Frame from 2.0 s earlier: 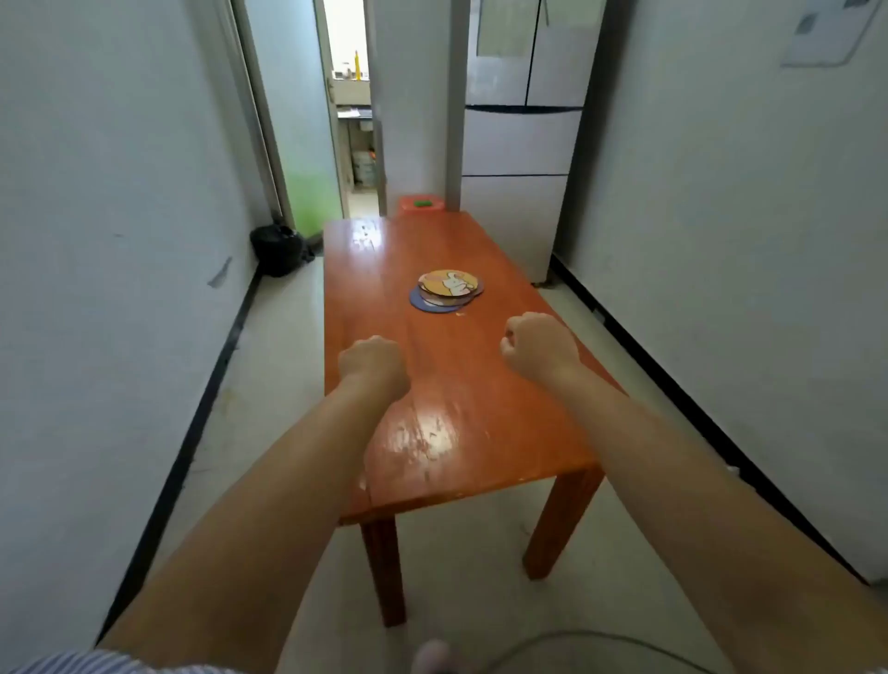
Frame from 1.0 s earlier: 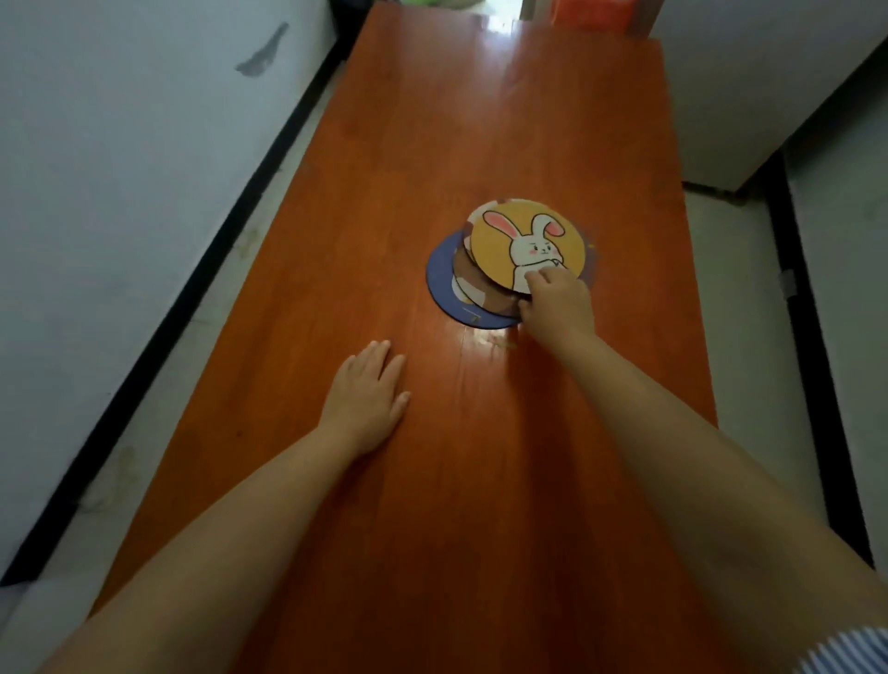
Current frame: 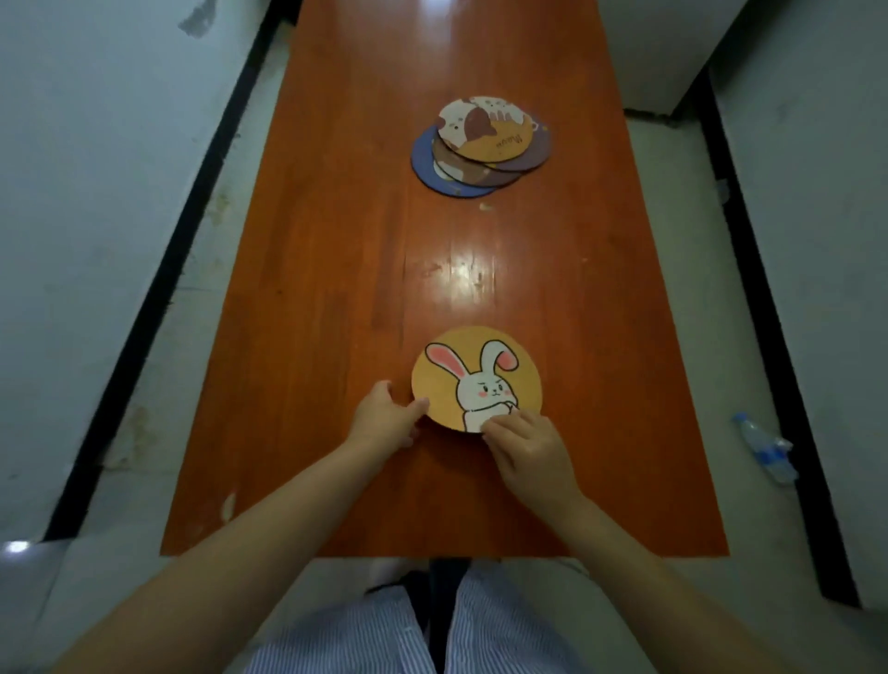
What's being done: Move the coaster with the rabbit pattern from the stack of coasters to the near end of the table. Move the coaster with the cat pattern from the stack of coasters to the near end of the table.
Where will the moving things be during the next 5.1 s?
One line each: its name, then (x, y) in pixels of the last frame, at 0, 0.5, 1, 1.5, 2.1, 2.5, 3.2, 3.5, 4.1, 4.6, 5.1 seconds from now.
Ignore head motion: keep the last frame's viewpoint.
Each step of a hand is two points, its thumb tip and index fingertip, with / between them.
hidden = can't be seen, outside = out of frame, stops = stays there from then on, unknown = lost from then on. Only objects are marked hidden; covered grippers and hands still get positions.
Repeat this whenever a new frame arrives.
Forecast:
yellow rabbit coaster: (476, 379) (452, 441) (456, 428) (471, 430) stops
orange cat coaster: (486, 129) (486, 129) (486, 129) (486, 129) (486, 129) (486, 129) (479, 117) (487, 121) (376, 155) (324, 233) (309, 232)
left hand: (423, 397)/(389, 380) (398, 454)/(390, 438) (398, 437)/(399, 422) (328, 432)/(342, 423) (124, 300)/(151, 291) (208, 220)/(227, 214) (361, 103)/(375, 95) (384, 99)/(408, 90) (380, 128)/(393, 138) (320, 209)/(309, 205) (300, 199)/(279, 196)
right hand: (488, 437)/(487, 439) (501, 447)/(522, 432) (514, 424)/(519, 423) (468, 451)/(471, 430) (263, 321)/(296, 293) (319, 267)/(349, 262) (446, 146)/(467, 147) (457, 152)/(465, 152) (359, 193)/(370, 189) (320, 287)/(326, 282) (307, 293)/(314, 286)

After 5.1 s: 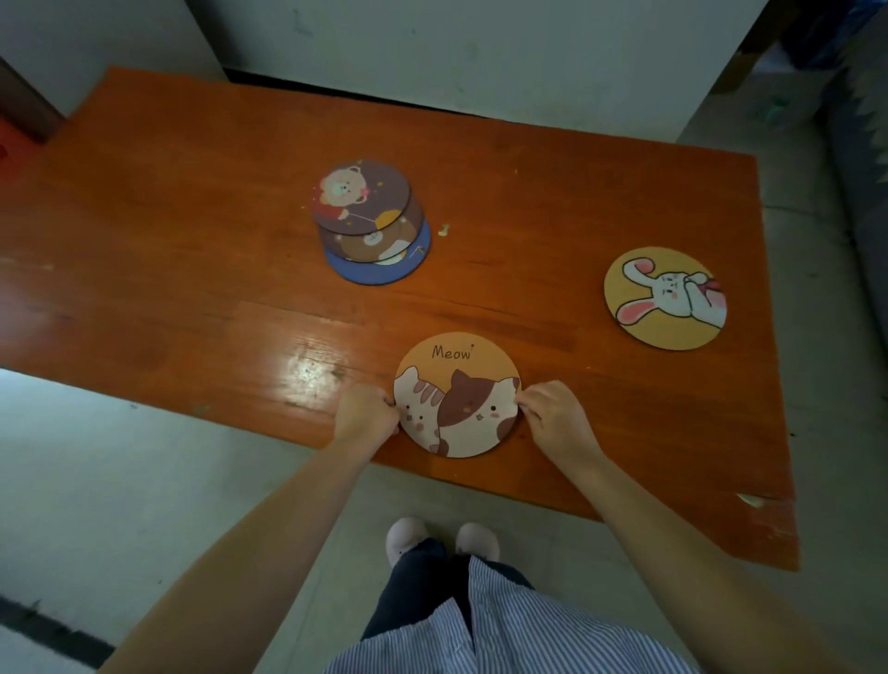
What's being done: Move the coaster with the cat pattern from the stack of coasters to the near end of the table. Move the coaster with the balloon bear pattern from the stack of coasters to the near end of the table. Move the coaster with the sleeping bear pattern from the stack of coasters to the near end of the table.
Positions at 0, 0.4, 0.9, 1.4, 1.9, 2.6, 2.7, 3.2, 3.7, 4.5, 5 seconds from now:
purple balloon bear coaster: (361, 197) (361, 197) (361, 197) (362, 197) (249, 209) (179, 316) (176, 316) (163, 322) stops
left hand: (386, 413)/(395, 426) (374, 391)/(372, 389) (197, 268)/(197, 282) (161, 284)/(159, 259) (161, 285)/(159, 263) (141, 305)/(138, 307) (134, 306)/(129, 304) (117, 314)/(94, 308) (72, 303)/(80, 302) outside outside
right hand: (527, 408)/(518, 401) (508, 370)/(504, 373) (334, 246)/(343, 265) (325, 220)/(345, 207) (247, 234)/(250, 228) (177, 360)/(181, 356) (176, 362)/(181, 358) (180, 377)/(181, 370) (147, 326)/(167, 327) outside outside

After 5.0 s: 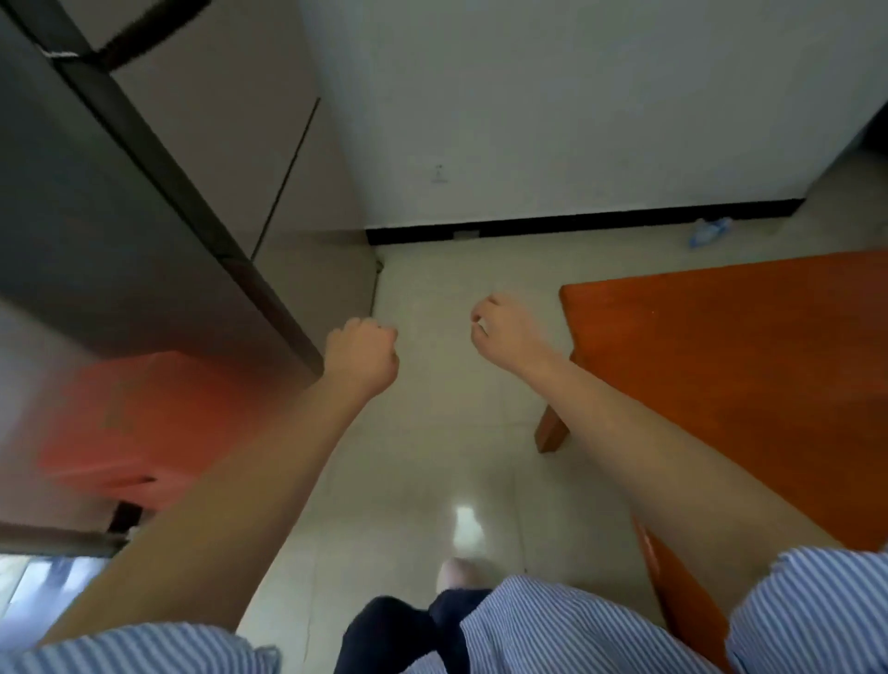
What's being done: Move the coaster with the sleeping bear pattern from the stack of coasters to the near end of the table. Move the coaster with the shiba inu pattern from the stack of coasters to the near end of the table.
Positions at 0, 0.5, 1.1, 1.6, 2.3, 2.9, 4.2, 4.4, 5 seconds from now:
brown bear and sun coaster: outside outside outside outside outside (689, 403) (716, 447) stops
left hand: (384, 343)/(381, 337) (612, 271)/(611, 270) (855, 339)/(854, 340) (877, 334)/outside (766, 345)/(763, 351) (640, 348)/(631, 357) (688, 395)/(689, 395) (685, 394)/(688, 384) (710, 289)/(714, 296)
right hand: (478, 321)/(478, 316) (697, 294)/(695, 292) outside outside (850, 441)/(847, 428) (737, 397)/(763, 403) (720, 510)/(713, 511) (712, 502)/(708, 516) (730, 336)/(760, 346)

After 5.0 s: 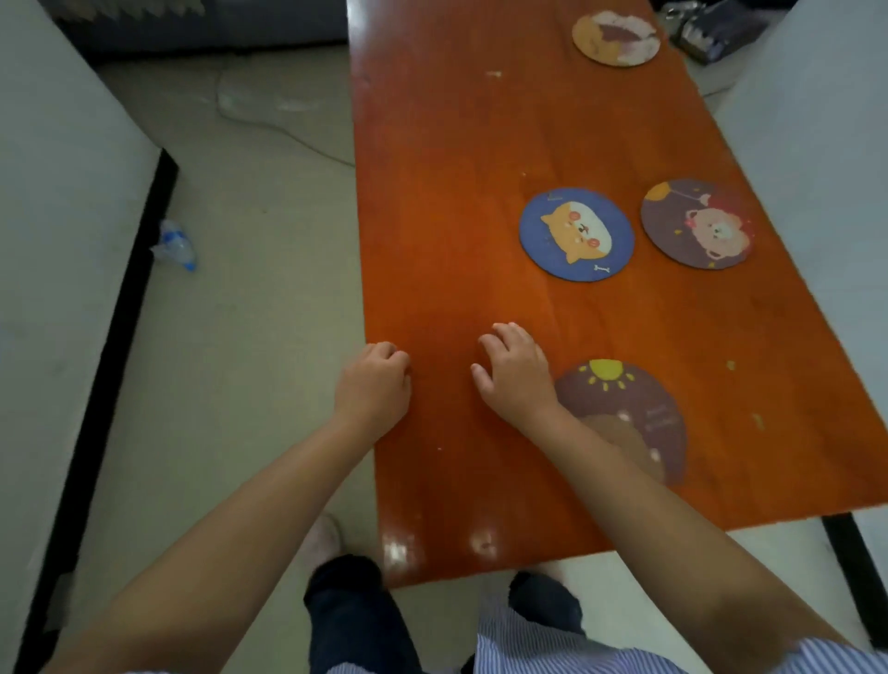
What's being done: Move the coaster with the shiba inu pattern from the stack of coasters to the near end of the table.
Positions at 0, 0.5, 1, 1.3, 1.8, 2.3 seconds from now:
blue shiba inu coaster: (576, 233) (576, 233) (576, 232) (578, 227) (424, 131) (420, 129)
left hand: (405, 365)/(404, 356) (384, 305)/(400, 293) (431, 180)/(446, 172) (425, 121)/(440, 116) (400, 73)/(415, 78) (421, 92)/(427, 97)
right hand: (475, 363)/(485, 334) (444, 339)/(466, 322) (523, 249)/(545, 250) (530, 253)/(540, 248) (467, 101)/(464, 119) (434, 151)/(446, 160)

